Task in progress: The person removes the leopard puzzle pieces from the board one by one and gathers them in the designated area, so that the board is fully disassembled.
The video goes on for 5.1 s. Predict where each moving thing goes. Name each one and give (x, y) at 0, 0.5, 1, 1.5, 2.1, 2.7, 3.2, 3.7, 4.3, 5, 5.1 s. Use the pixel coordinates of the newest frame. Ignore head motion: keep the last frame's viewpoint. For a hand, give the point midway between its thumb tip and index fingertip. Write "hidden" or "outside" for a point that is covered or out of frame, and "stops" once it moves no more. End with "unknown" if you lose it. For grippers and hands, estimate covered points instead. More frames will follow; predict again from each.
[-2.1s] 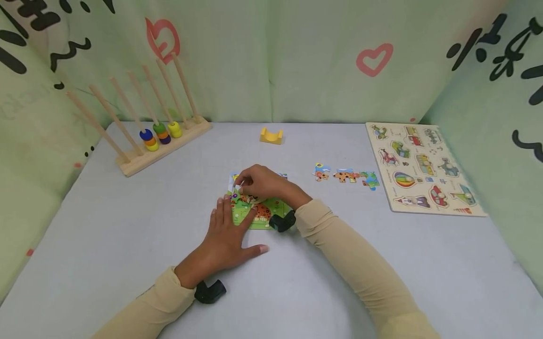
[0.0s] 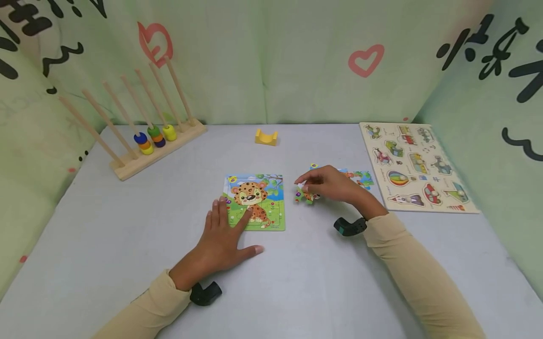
jigsaw piece with leopard cheek and purple flower: (305, 196) (317, 201) (311, 198) stops
right hand: (308, 187) (318, 192) (312, 190) (311, 190) (315, 182) (300, 179) (268, 185) (259, 188) stops

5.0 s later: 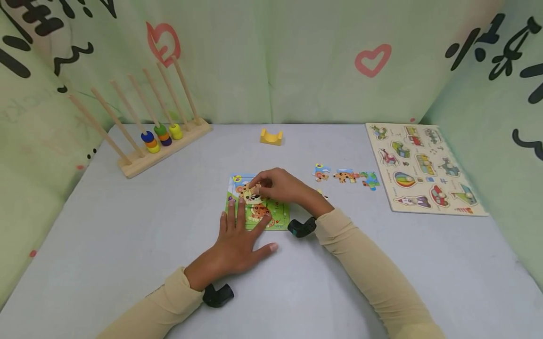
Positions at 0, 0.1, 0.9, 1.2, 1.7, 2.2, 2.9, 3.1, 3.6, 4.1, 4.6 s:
jigsaw piece with leopard nose and mouth: (254, 196) (253, 196) (279, 186) (294, 186) (317, 190) (340, 197) (340, 199) stops
right hand: (261, 189) (261, 189) (283, 177) (296, 175) (321, 179) (341, 186) (342, 189) (340, 189) (331, 184) (305, 180) (281, 185)

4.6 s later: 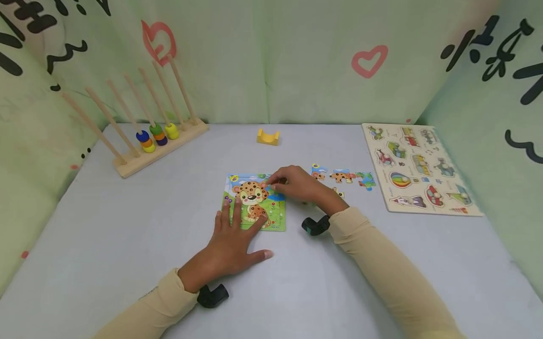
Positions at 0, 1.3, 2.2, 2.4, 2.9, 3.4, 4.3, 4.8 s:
blue and green jigsaw edge piece: (275, 199) (273, 199) (284, 196) (295, 195) (313, 198) (343, 197) (365, 202) (363, 199)
right hand: (278, 185) (272, 193) (287, 187) (296, 186) (316, 189) (344, 185) (362, 196) (360, 195)

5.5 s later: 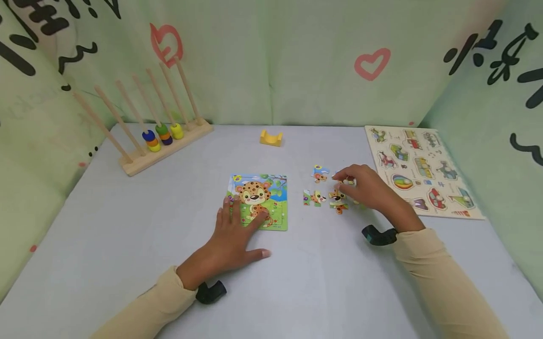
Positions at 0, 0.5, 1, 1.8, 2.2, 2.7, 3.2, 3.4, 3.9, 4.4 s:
left hand: (274, 230) (265, 231) (264, 236) (266, 238) unknown
right hand: (341, 182) (316, 180) (276, 183) (245, 198) stops

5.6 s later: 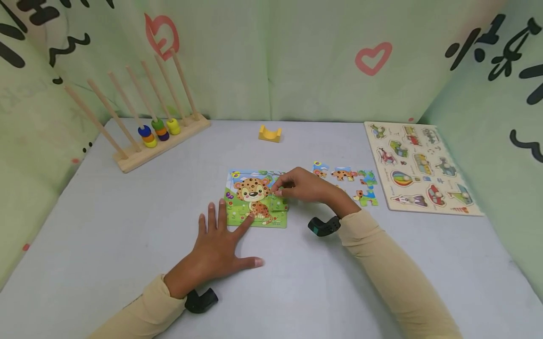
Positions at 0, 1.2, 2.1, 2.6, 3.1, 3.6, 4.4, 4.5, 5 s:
green grass jigsaw corner piece: (278, 202) (312, 219) stops
green jigsaw piece with leopard paws: (258, 218) (258, 218) (258, 218) (258, 218) (258, 218) (258, 218) (254, 212) (254, 212) (252, 208)
right hand: (282, 193) (313, 211) (304, 198) (291, 190) (269, 193) (258, 199) stops

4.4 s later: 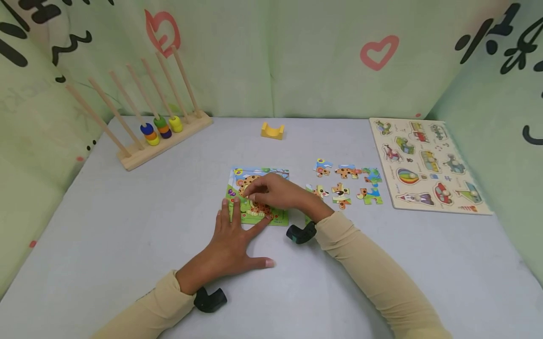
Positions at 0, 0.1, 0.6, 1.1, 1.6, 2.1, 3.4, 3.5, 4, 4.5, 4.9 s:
green jigsaw piece with leopard paws: (255, 211) (255, 210) (253, 206) (265, 199) (298, 192) (323, 208) (344, 222) (345, 222) (342, 225) (342, 225) hidden
right hand: (256, 197) (256, 198) (258, 200) (270, 189) (300, 183) (322, 197) (342, 213) (342, 212) (319, 203) (289, 196) (279, 195)

